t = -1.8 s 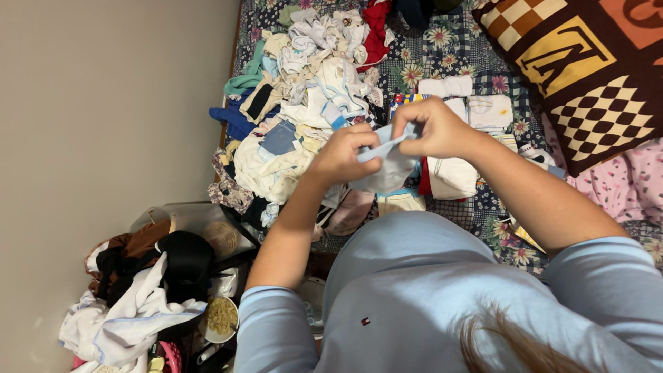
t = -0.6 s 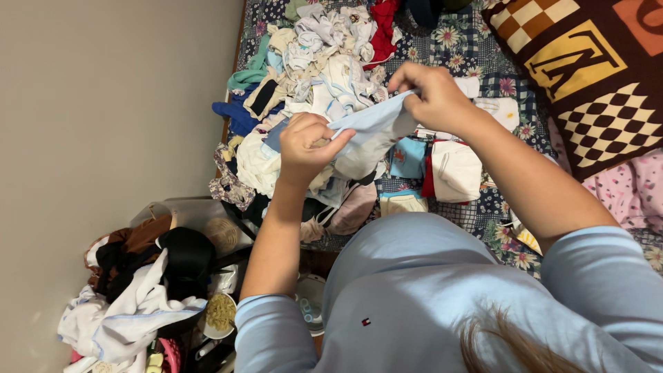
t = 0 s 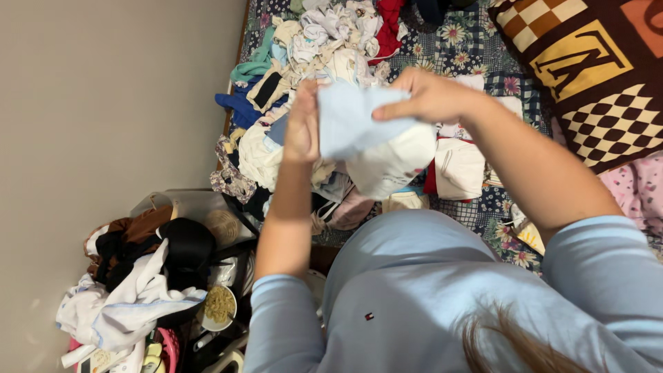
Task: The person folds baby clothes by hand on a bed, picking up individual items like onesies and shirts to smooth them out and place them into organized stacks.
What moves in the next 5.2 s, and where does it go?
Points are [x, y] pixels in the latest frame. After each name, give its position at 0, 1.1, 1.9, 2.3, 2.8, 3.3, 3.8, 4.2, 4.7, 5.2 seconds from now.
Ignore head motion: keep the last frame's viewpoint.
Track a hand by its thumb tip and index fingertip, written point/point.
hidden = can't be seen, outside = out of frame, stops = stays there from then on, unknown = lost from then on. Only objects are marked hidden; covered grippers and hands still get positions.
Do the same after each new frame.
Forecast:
white baby shirt with light blue sleeves: [375, 137] [343, 143] [321, 139] [320, 139] [319, 150] [318, 146] [318, 148] [359, 156] [473, 191] [509, 200]
left hand: [322, 105]/[313, 109] [339, 131]/[336, 125] [338, 181]/[331, 175] [322, 171]/[314, 157] [324, 182]/[321, 174] [310, 155]/[310, 156] [309, 157]/[308, 155] [344, 156]/[346, 137] [467, 190]/[467, 171] [490, 187]/[493, 190]
right hand: [377, 120]/[387, 126] [377, 109]/[372, 86] [334, 148]/[330, 135] [342, 162]/[325, 141] [344, 172]/[339, 161] [325, 138]/[327, 137] [330, 142]/[337, 140] [377, 152]/[384, 143] [489, 185]/[499, 173] [528, 188]/[535, 175]

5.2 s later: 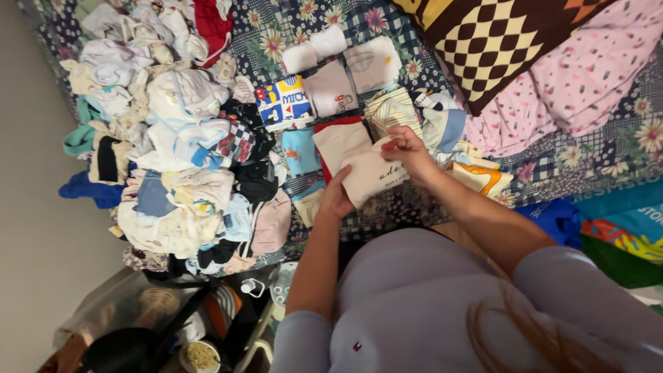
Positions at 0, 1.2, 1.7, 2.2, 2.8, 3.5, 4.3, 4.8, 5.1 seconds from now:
white baby shirt with light blue sleeves: [374, 172] [340, 148] [335, 151] [374, 147] [396, 135] [383, 134] hidden hidden hidden
folded striped baby clothes: [392, 112] [386, 123] [382, 119] [391, 65] [419, 59] [401, 93] [388, 126] stops
left hand: [350, 168]/[361, 162] [323, 141]/[328, 136] [314, 147]/[314, 137] [353, 146]/[358, 140] [388, 145]/[382, 134] [385, 143]/[373, 137] [381, 152]/[386, 152] [364, 174]/[373, 169] [293, 192]/[298, 188]
right hand: [386, 153]/[388, 133] [393, 133]/[404, 127] [387, 127]/[393, 118] [397, 75]/[396, 74] [425, 73]/[420, 65] [413, 101]/[401, 101] [402, 145]/[404, 119] [358, 159]/[356, 138] [291, 196]/[281, 186]

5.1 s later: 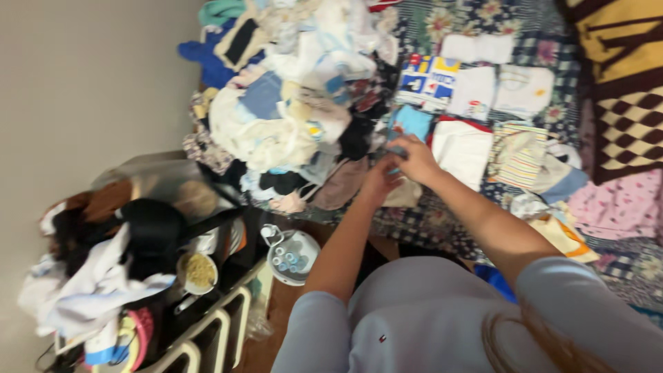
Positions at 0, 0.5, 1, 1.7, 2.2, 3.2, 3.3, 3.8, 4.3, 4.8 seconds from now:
white baby garment with weather print: [316, 116] [324, 120] [308, 81] [354, 77] [394, 111] [504, 2] [510, 6] [502, 1] outside [486, 53]
left hand: [390, 158]/[396, 156] [312, 156]/[305, 143] [288, 111]/[290, 96] [280, 83]/[298, 68] [341, 99]/[341, 88] [430, 19]/[421, 11] [438, 19]/[427, 16] [424, 35]/outside [423, 29]/[411, 24] [441, 62]/[450, 34]
right hand: [394, 158]/[390, 144] [334, 120]/[328, 109] [307, 79]/[289, 40] [411, 94]/[404, 91] [446, 94]/[436, 82] outside outside outside outside [576, 20]/outside

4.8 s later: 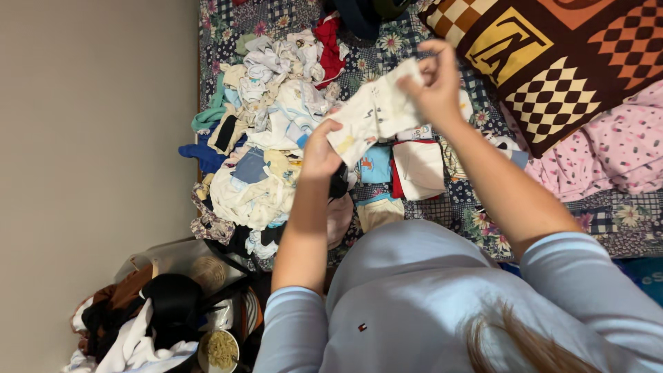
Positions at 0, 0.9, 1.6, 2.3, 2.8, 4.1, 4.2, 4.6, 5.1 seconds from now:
white baby garment with weather print: [376, 112] [396, 158] [388, 133] [400, 143] [411, 145] [445, 112] [444, 109] [450, 113] [450, 113]
left hand: [340, 126]/[340, 107] [375, 146]/[395, 147] [374, 149]/[377, 135] [357, 142]/[395, 135] [405, 150]/[405, 141] [438, 146]/[432, 133] [435, 148]/[431, 138] [378, 156]/[374, 147] [274, 186]/[268, 182]
right hand: [405, 78]/[420, 49] [397, 95]/[381, 73] [406, 131]/[396, 117] [418, 116]/[418, 123] [421, 147]/[421, 129] [451, 117]/[456, 99] [440, 125]/[438, 112] [379, 144]/[371, 131] [298, 191]/[284, 172]

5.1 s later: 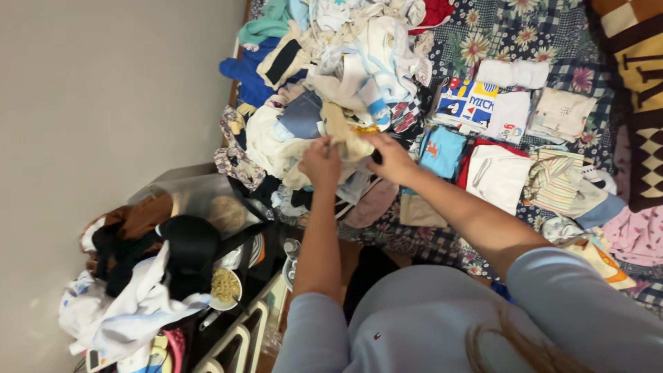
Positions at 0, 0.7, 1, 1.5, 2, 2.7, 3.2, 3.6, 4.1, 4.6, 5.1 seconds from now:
pale yellow baby pants with teal print: [347, 135] [319, 150] [308, 113] [426, 137] [445, 141] [499, 182] [505, 215] [523, 223] [562, 268] [614, 277] [627, 289]
left hand: [337, 145]/[331, 139] [286, 137]/[306, 122] [249, 119]/[294, 93] [365, 122]/[384, 125] [428, 127]/[417, 113] [466, 211]/[476, 168] [488, 179]/[506, 188] [506, 182]/[551, 197] [563, 271]/[575, 253] [509, 254]/[502, 234] [482, 248]/[477, 231]
right hand: [367, 165]/[359, 137] [360, 157]/[351, 103] [360, 147]/[356, 138] [477, 103]/[485, 79] [509, 147]/[498, 119] [558, 157]/[549, 139] [579, 212]/[573, 184] [517, 274]/[514, 254] [587, 285]/[586, 263] [623, 294]/outside [552, 255]/[558, 239]

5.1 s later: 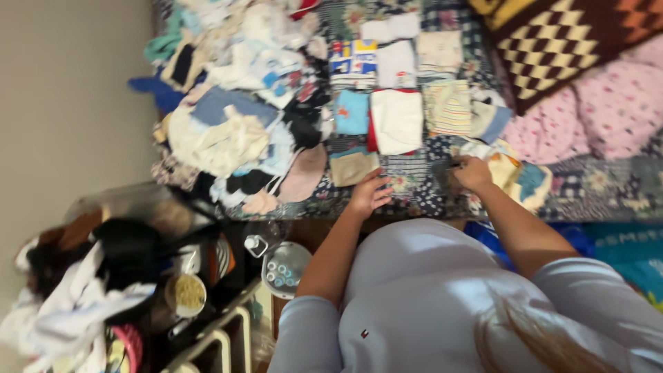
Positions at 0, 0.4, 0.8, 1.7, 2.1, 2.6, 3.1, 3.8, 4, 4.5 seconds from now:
cream baby garment with small dots: [236, 140] [236, 140] [228, 136] [206, 81] [232, 41] [283, 54] [234, 62] [230, 27] [235, 18] [236, 14]
left hand: [383, 180]/[382, 170] [330, 172]/[332, 156] [244, 143]/[235, 141] [153, 99]/[171, 83] [175, 94]/[188, 82] [242, 88]/[237, 79] [197, 18]/[209, 15] [149, 0]/[166, 10] outside/[171, 0] outside
right hand: [446, 170]/[451, 156] [325, 172]/[318, 167] [292, 166]/[286, 159] [260, 91]/[255, 88] [294, 7]/outside outside [248, 6]/outside outside outside outside

